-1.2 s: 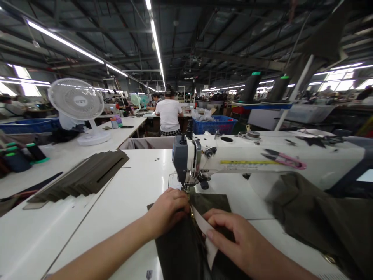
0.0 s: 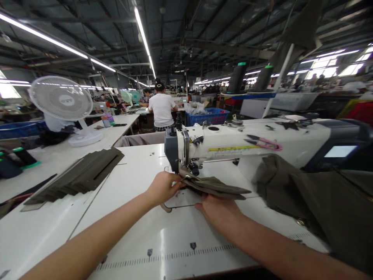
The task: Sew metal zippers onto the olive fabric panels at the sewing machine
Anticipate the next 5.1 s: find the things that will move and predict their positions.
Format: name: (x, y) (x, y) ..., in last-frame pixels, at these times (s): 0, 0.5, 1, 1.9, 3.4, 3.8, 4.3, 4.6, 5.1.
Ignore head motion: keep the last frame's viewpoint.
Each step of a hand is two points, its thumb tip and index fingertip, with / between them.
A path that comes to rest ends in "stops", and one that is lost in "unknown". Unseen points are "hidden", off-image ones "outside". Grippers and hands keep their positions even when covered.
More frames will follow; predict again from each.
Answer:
olive fabric panel with metal zipper: (211, 187) (204, 209) (206, 211) (206, 213) (204, 213) (205, 207) (205, 203) (205, 201) (205, 196)
left hand: (182, 182)/(183, 186) (181, 205)/(185, 208) (178, 197)/(180, 200) (179, 192)/(179, 198) (179, 191)/(184, 188) (176, 201)/(187, 192) (178, 206)/(186, 202) (179, 203)/(185, 199) (181, 207)/(188, 204)

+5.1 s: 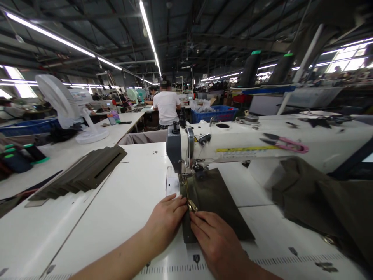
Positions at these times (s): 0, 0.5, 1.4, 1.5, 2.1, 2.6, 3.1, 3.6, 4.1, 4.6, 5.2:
olive fabric panel with metal zipper: (211, 202) (208, 194) (204, 188) (206, 186) (206, 186) (208, 188) (206, 185) (205, 179) (206, 180) (206, 178) (204, 176)
left hand: (184, 214)/(192, 210) (183, 203)/(190, 201) (177, 200)/(186, 197) (177, 201)/(186, 196) (181, 200)/(190, 193) (179, 203)/(188, 196) (180, 204)/(191, 202) (178, 197)/(187, 192) (176, 199)/(186, 197) (179, 192)/(186, 192) (181, 189)/(183, 192)
right hand: (199, 229)/(187, 226) (197, 216)/(187, 212) (188, 184)/(191, 181) (189, 183)/(191, 181) (191, 178)/(195, 180) (188, 202)/(185, 193) (193, 209)/(183, 199) (194, 197)/(185, 188) (194, 197)/(185, 193) (190, 194)/(184, 186) (191, 191)/(185, 185)

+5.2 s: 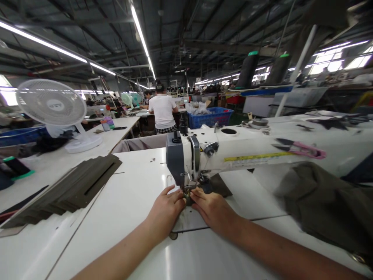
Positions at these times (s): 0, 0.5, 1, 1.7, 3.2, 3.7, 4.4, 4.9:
olive fabric panel with metal zipper: (210, 187) (210, 186) (209, 184) (225, 218) (220, 222) (228, 208) (214, 232) (220, 219)
left hand: (184, 203)/(187, 206) (184, 203)/(187, 204) (182, 201)/(187, 202) (183, 204)/(188, 203) (199, 250)/(207, 251) (260, 259)/(262, 235) (183, 207)/(189, 204) (184, 200)/(186, 202)
right hand: (196, 204)/(189, 198) (195, 201)/(189, 196) (195, 201)/(191, 195) (210, 261)/(209, 233) (215, 159)/(215, 156) unknown

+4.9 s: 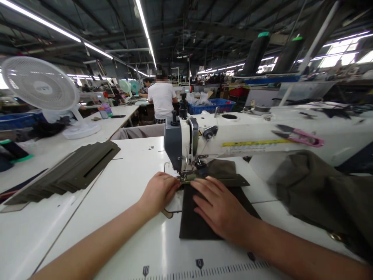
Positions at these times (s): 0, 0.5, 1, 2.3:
olive fabric panel with metal zipper: (213, 201) (216, 196) (217, 196) (216, 193)
right hand: (197, 209)/(191, 198) (192, 194)/(186, 187) (191, 192)/(185, 183) (191, 188)/(185, 182)

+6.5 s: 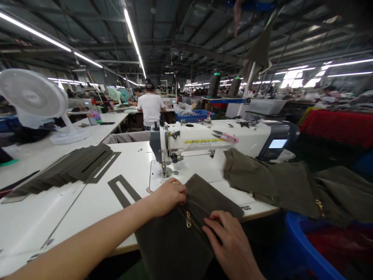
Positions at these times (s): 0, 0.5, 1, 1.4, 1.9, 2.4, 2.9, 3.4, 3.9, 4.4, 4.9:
olive fabric panel with metal zipper: (186, 222) (211, 210) (193, 213) (199, 207) (199, 204) (198, 204) (196, 204) (192, 203) (190, 205) (191, 205) (190, 197)
olive slotted strip: (126, 194) (126, 194) (126, 194) (126, 194) (126, 194) (126, 194) (126, 194) (139, 223) (139, 222) (173, 213) (169, 206)
left hand: (186, 203)/(185, 206) (188, 196)/(187, 200) (172, 229)/(173, 200) (181, 226)/(177, 187) (182, 224)/(175, 183) (183, 227)/(175, 182) (165, 239)/(173, 209) (128, 250)/(141, 216) (132, 197)/(143, 189) (163, 195)/(170, 190) (164, 191)/(168, 191)
right hand: (209, 224)/(204, 222) (238, 183)/(238, 185) (168, 181)/(167, 182) (199, 175)/(206, 182) (201, 168)/(202, 162) (202, 179)/(203, 170) (180, 196)/(174, 182) (179, 195)/(172, 184) (176, 197)/(169, 185) (178, 198)/(168, 186) (171, 192)/(165, 180)

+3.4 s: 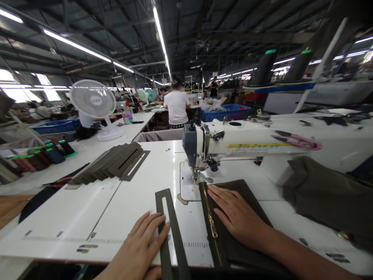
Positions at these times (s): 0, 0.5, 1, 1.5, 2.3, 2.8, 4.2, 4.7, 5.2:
olive fabric panel with metal zipper: (236, 224) (235, 228) (235, 227) (234, 216) (234, 218) (229, 212) (223, 199) (226, 195) (226, 197)
olive slotted strip: (170, 233) (170, 232) (208, 230) (203, 220) (205, 219) (204, 214) (202, 206) (200, 197) (202, 195)
left hand: (161, 266)/(175, 231) (163, 204)/(175, 196) (197, 207)/(205, 200) (199, 203)/(202, 202) (199, 203)/(206, 201) (197, 198)/(204, 194) (196, 186)/(201, 186) (192, 188)/(200, 184) (197, 199)/(203, 194)
right hand: (217, 209)/(207, 193) (213, 212)/(203, 194) (216, 213)/(202, 196) (208, 204)/(198, 187) (214, 214)/(200, 193) (211, 208)/(199, 190) (207, 195)/(199, 180) (211, 224)/(205, 226) (211, 222)/(203, 223)

